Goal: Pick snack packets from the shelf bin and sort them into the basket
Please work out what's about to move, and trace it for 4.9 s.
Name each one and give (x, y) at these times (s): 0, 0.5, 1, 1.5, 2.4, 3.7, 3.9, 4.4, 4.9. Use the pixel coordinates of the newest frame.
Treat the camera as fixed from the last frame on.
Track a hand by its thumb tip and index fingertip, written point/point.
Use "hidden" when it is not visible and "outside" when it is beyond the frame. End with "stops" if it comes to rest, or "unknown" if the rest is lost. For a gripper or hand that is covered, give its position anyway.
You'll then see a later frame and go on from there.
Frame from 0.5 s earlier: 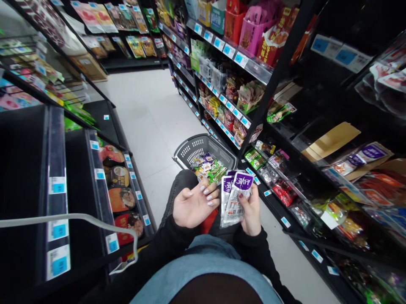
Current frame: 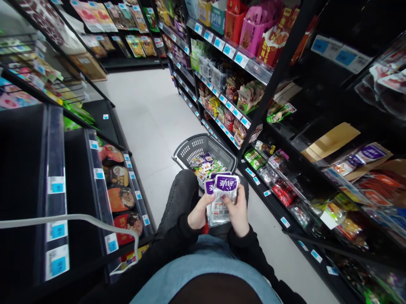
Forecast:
bunch of purple and white snack packets: (221, 198) (212, 199) (196, 193) (183, 199) (201, 192) (170, 191) (191, 191) (192, 185) (182, 183)
left hand: (217, 194)/(224, 191) (217, 198)/(217, 191) (199, 189)/(198, 186) (184, 194)/(180, 185) (203, 188)/(202, 184) (171, 189)/(169, 186) (190, 189)/(188, 186) (187, 182)/(190, 176) (183, 184)/(176, 173)
right hand: (223, 195)/(229, 186) (220, 197)/(222, 190) (240, 185)/(244, 184) (209, 174)/(208, 175) (221, 190)/(223, 189) (216, 168)/(215, 170) (204, 184)/(204, 186) (224, 182)/(222, 183) unknown

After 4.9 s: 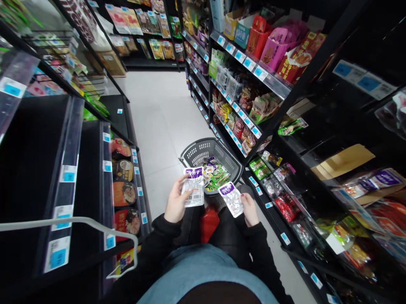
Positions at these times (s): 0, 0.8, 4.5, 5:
bunch of purple and white snack packets: (193, 187) (204, 188) hidden hidden
bunch of purple and white snack packets: (372, 183) (372, 183) (363, 181) (365, 182)
left hand: (195, 188)/(188, 176) (203, 195)/(201, 185) unknown

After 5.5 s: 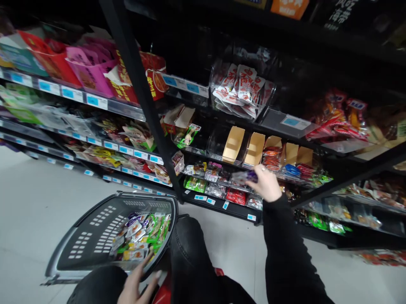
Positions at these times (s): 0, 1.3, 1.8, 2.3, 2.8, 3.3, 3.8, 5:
bunch of purple and white snack packets: (245, 177) (168, 275) (148, 287) (153, 281) (144, 289) (149, 287) (152, 286) (153, 285)
purple and white snack packet: hidden hidden hidden hidden (174, 250) (167, 263) (164, 264) hidden
left hand: (164, 267)/(162, 244) (174, 279)/(173, 263) (150, 289)/(149, 279) (152, 279)/(155, 273) (148, 282)/(148, 278) (150, 284)/(152, 275) (142, 281)/(150, 274) (143, 282)/(149, 274)
right hand: (247, 179)/(250, 171) (172, 268)/(179, 260) (149, 277)/(159, 268) (157, 267)/(165, 259) (175, 246)/(181, 239) (165, 260)/(170, 254) (164, 261)/(172, 249) (160, 271)/(164, 265)

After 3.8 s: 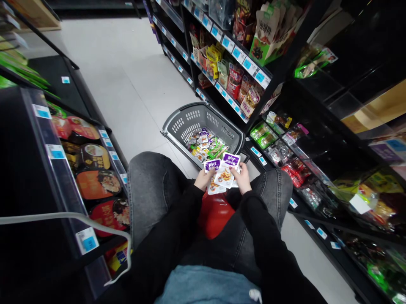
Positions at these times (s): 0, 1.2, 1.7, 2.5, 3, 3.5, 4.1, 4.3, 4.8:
bunch of purple and white snack packets: (216, 177) (219, 176) (226, 177) hidden hidden hidden hidden hidden hidden
right hand: (230, 168)/(236, 165) (225, 172)/(227, 170) (221, 172)/(226, 172) (310, 150)/(306, 147) outside outside outside outside outside

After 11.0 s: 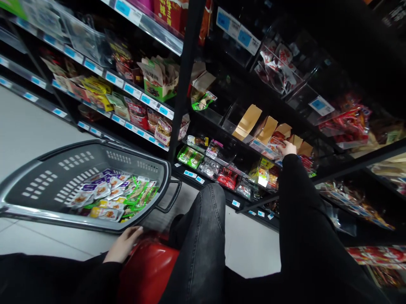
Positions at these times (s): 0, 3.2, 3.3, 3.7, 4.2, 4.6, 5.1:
bunch of orange and white snack packets: (277, 144) (281, 143) (280, 144) (281, 142) (113, 257) (101, 257) (109, 244)
left hand: (143, 226)/(141, 229) (142, 228)/(141, 230) (142, 228)/(141, 230) (148, 223)/(145, 222) (96, 255)/(125, 234) (88, 256)/(114, 233) (98, 242)/(116, 223)
right hand: (278, 147)/(282, 142) (280, 144)/(284, 140) (280, 145)/(285, 140) (287, 142)/(291, 136) (120, 254)/(115, 240) (93, 253)/(90, 230) (117, 222)/(124, 209)

